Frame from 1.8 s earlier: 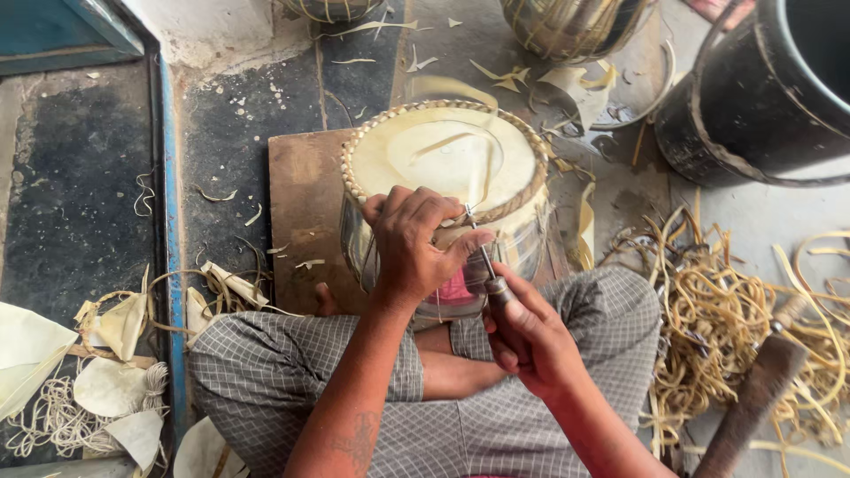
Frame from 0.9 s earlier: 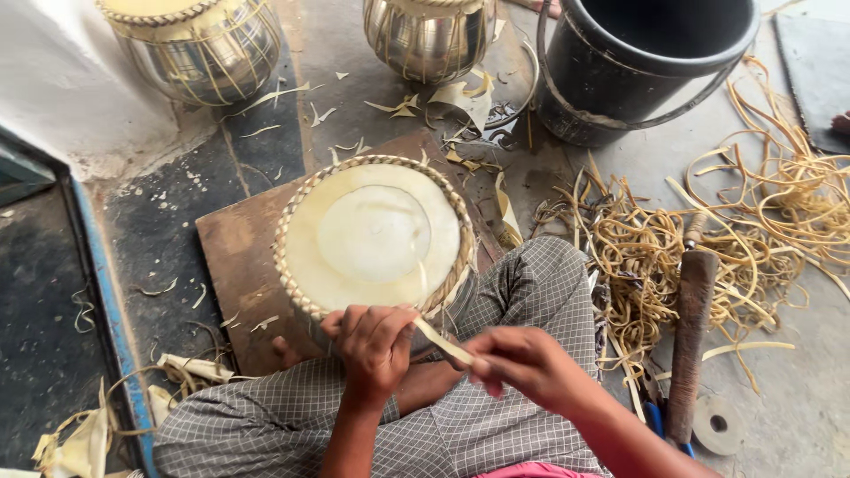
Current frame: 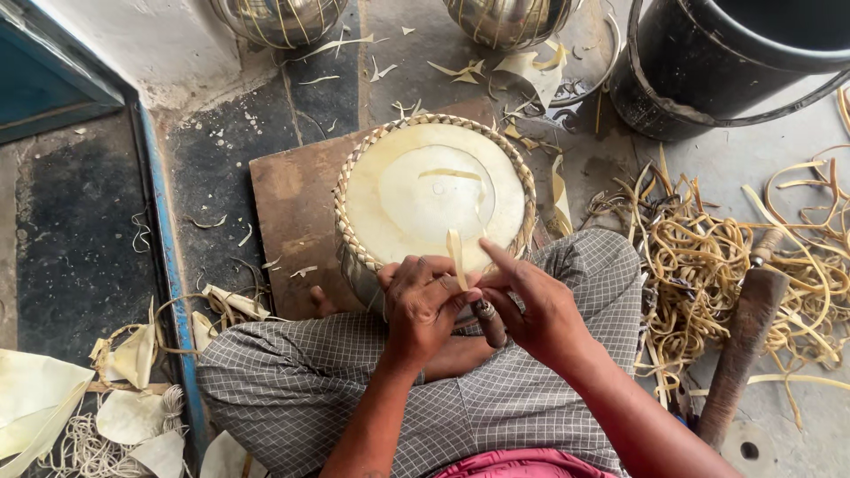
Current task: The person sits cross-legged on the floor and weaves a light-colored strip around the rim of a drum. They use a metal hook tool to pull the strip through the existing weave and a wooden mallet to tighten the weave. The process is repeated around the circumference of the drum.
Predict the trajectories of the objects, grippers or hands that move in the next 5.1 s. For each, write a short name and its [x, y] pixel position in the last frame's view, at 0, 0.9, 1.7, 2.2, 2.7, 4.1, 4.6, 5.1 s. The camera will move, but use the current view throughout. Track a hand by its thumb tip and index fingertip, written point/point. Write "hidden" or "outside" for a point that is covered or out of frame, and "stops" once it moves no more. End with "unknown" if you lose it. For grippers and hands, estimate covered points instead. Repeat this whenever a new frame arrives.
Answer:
drum with cream skin and braided rim: [436, 206] [437, 197] [468, 185] [447, 196] [439, 197] [434, 162] stops
wooden-handled metal awl: [487, 320] [483, 311] [532, 323] [555, 402] [577, 410] [529, 258] [527, 240] [483, 269]
long pale rawhide strip: [457, 259] [452, 250] [494, 212] [557, 247] [543, 256] [469, 118] [464, 106] [437, 158]
left hand: [484, 293]/[477, 275] [484, 276]/[467, 276] [501, 248]/[512, 243] [482, 284]/[479, 278] [471, 285]/[477, 274] [447, 168]/[438, 170] [451, 173]/[438, 178] [449, 191]/[439, 199]
right hand: [482, 293]/[486, 241] [479, 336]/[494, 301] [523, 351]/[525, 316] [544, 409]/[537, 389] [523, 320]/[530, 321] [533, 279]/[535, 237] [531, 261]/[528, 223] [476, 291]/[480, 241]

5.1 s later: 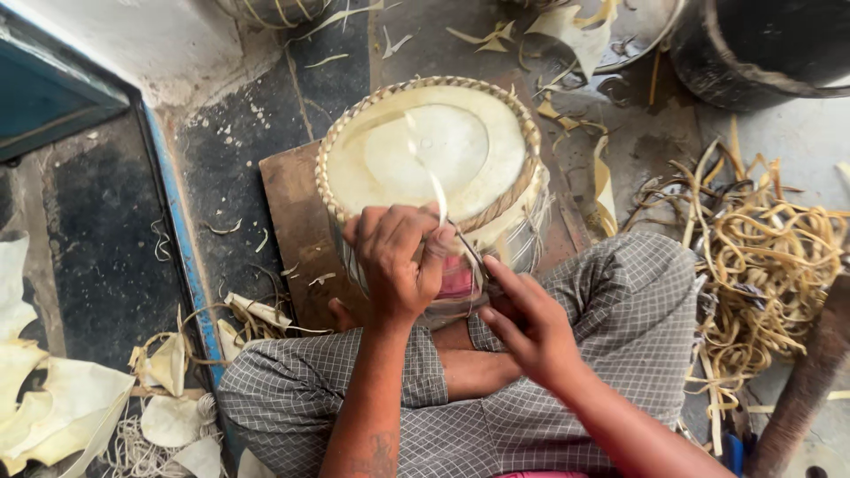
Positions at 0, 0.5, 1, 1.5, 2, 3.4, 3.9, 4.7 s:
drum with cream skin and braided rim: [433, 183] [428, 211] [445, 215] [440, 224] [428, 218] [438, 216] [434, 196] [438, 214]
wooden-handled metal awl: [495, 291] [498, 319] [511, 344] [511, 344] [511, 344] [503, 334] [535, 330] [609, 441]
long pale rawhide strip: [433, 183] [453, 254] [528, 353] [480, 308] [497, 316] [470, 264] [477, 268] [502, 317]
left hand: [446, 224]/[438, 227] [474, 292]/[468, 289] [487, 307]/[485, 300] [497, 328]/[478, 319] [504, 343]/[502, 332] [493, 289]/[486, 289] [459, 226]/[455, 215] [491, 320]/[494, 313]
right hand: [486, 317]/[491, 259] [511, 345]/[508, 308] [554, 371]/[537, 366] [525, 340]/[512, 316] [520, 341]/[528, 287] [490, 348]/[500, 319] [538, 382]/[534, 336] [524, 336]/[527, 333]

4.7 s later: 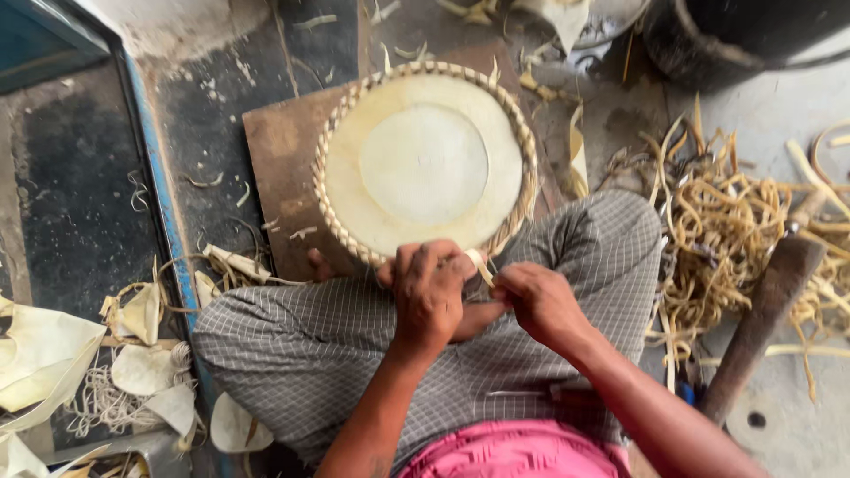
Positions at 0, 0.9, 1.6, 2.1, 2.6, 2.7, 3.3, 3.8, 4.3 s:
wooden-handled metal awl: [568, 394] [568, 394] [568, 394] [630, 343] [444, 146] [435, 144] [472, 185] [428, 211] [428, 211]
long pale rawhide strip: [482, 270] [477, 263] [494, 287] [473, 275] stops
left hand: [471, 272]/[475, 264] [479, 280]/[476, 262] [468, 277]/[467, 252] [411, 253]/[403, 237] [459, 263]/[432, 239] [446, 254]/[431, 237] [415, 245]/[411, 228] [442, 298]/[419, 282] [433, 303]/[428, 291]
right hand: [501, 294]/[503, 292] [495, 292]/[504, 294] [527, 319]/[536, 312] [630, 371]/[623, 321] [559, 153]/[491, 163] [552, 140]/[486, 163] [448, 132]/[446, 184] [474, 212]/[498, 166] [447, 339]/[442, 338]

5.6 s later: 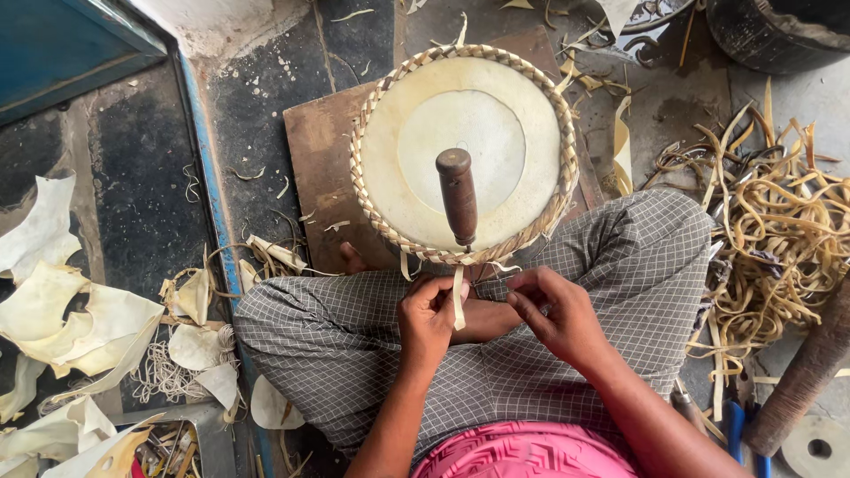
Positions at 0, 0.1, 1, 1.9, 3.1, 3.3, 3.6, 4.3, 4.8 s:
drum with cream skin and braided rim: [464, 157] [464, 157] [506, 144] [471, 174] [466, 173] [458, 185] [471, 179] stops
wooden-handled metal awl: [458, 199] [458, 199] [499, 184] hidden [505, 312] [505, 312] [503, 307] [506, 323] [691, 215]
short pale rawhide strip: [458, 299] [458, 297] [495, 283] hidden [492, 263] [504, 255] [504, 219] stops
left hand: [465, 287]/[462, 281] [466, 287]/[464, 283] [501, 269]/[479, 261] [499, 266]/[489, 248] [498, 296]/[474, 278] [492, 293]/[473, 282] [494, 293]/[482, 279] [503, 297]/[482, 275] [506, 307]/[488, 285]
right hand: [511, 298]/[515, 284] [508, 300]/[513, 288] [483, 168]/[493, 127] [451, 329]/[438, 313] [483, 262]/[494, 255] [517, 242]/[529, 237] [522, 303]/[536, 295] [533, 327]/[523, 303] [718, 264]/[708, 229]

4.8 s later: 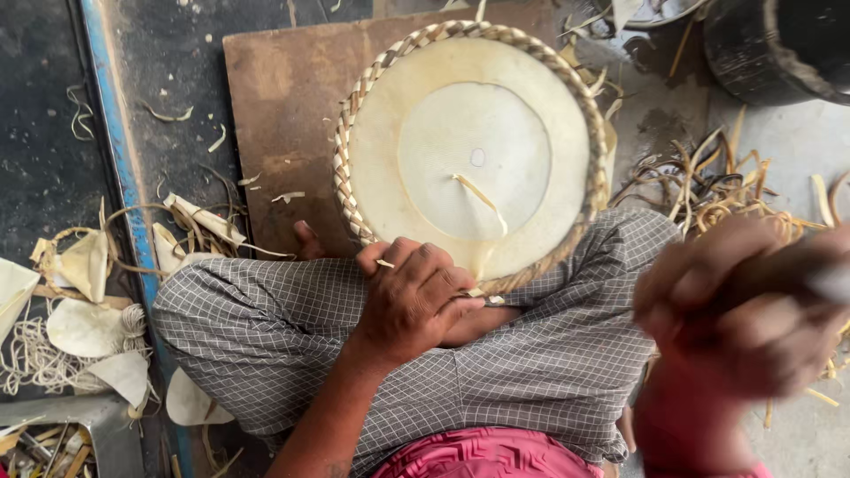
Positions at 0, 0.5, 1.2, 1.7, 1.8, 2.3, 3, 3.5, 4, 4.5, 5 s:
drum with cream skin and braided rim: [470, 157] [464, 151] [480, 151] [489, 142] stops
wooden-handled metal awl: [770, 276] [546, 175] [502, 218] [508, 183] [508, 183] [508, 183] [508, 183] [508, 183] [473, 151] [482, 147] [498, 174]
long pale rawhide strip: [493, 299] hidden hidden [444, 346] [443, 319] [441, 299] [473, 319] [469, 298] [464, 294] [461, 293] [453, 293]
left hand: [484, 309]/[468, 286] [482, 297]/[467, 281] [477, 297]/[466, 277] [456, 281]/[450, 271] [438, 274]/[436, 270] [428, 275]/[439, 270] [497, 336]/[499, 308] [468, 290]/[473, 282] [448, 277]/[448, 273] [443, 276]/[443, 273] [454, 271]/[458, 265]
right hand: [770, 325]/[757, 280] [634, 189]/[591, 149] [506, 156]/[500, 204] [462, 303]/[455, 309] [450, 326]/[446, 335] [479, 338]/[474, 333] [507, 336]/[505, 313] [530, 277]/[537, 245] [452, 133]/[461, 116] [461, 131]/[467, 112] [463, 132]/[467, 121]

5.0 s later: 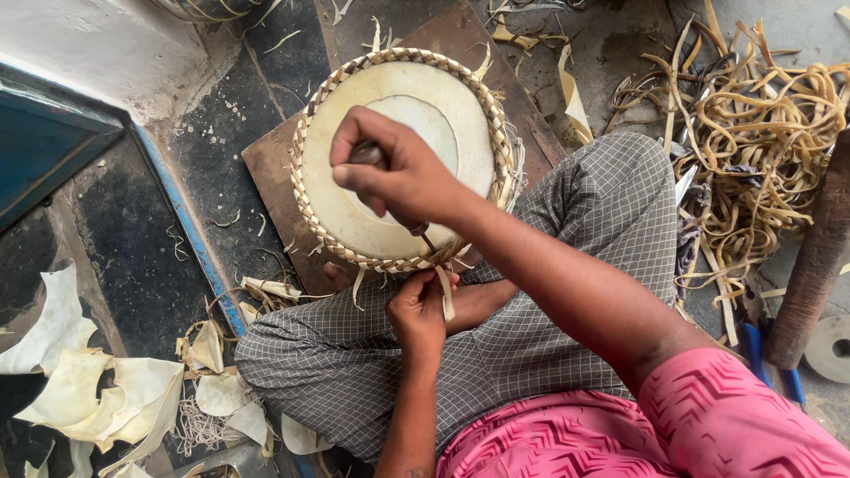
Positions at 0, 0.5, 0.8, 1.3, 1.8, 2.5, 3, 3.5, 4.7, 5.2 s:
drum with cream skin and braided rim: [404, 161] [410, 162] [409, 171] [403, 166] [397, 172] [391, 167] stops
wooden-handled metal awl: [388, 189] [392, 188] [435, 127] [487, 396] [481, 345] [526, 275] [537, 319] [521, 178] [589, 278] [532, 293]
long pale rawhide strip: [446, 292] [458, 298] [448, 262] [432, 204] [476, 216] [452, 182] [435, 158] stops
left hand: [440, 273]/[444, 267] [456, 272]/[463, 252] [464, 279]/[469, 264] [446, 263]/[439, 256] [450, 269]/[440, 265] [451, 260]/[438, 251] [457, 264]/[444, 252] [477, 274]/[462, 254] [478, 280]/[456, 244] [452, 238]/[444, 228]
right hand: [339, 172]/[347, 163] [365, 191]/[367, 139] [400, 70]/[388, 50] [489, 412]/[470, 389] [460, 241]/[471, 230] [547, 260]/[531, 248] [524, 345]/[507, 296] [490, 187]/[526, 133] [587, 312]/[557, 273] [530, 311]/[522, 267]

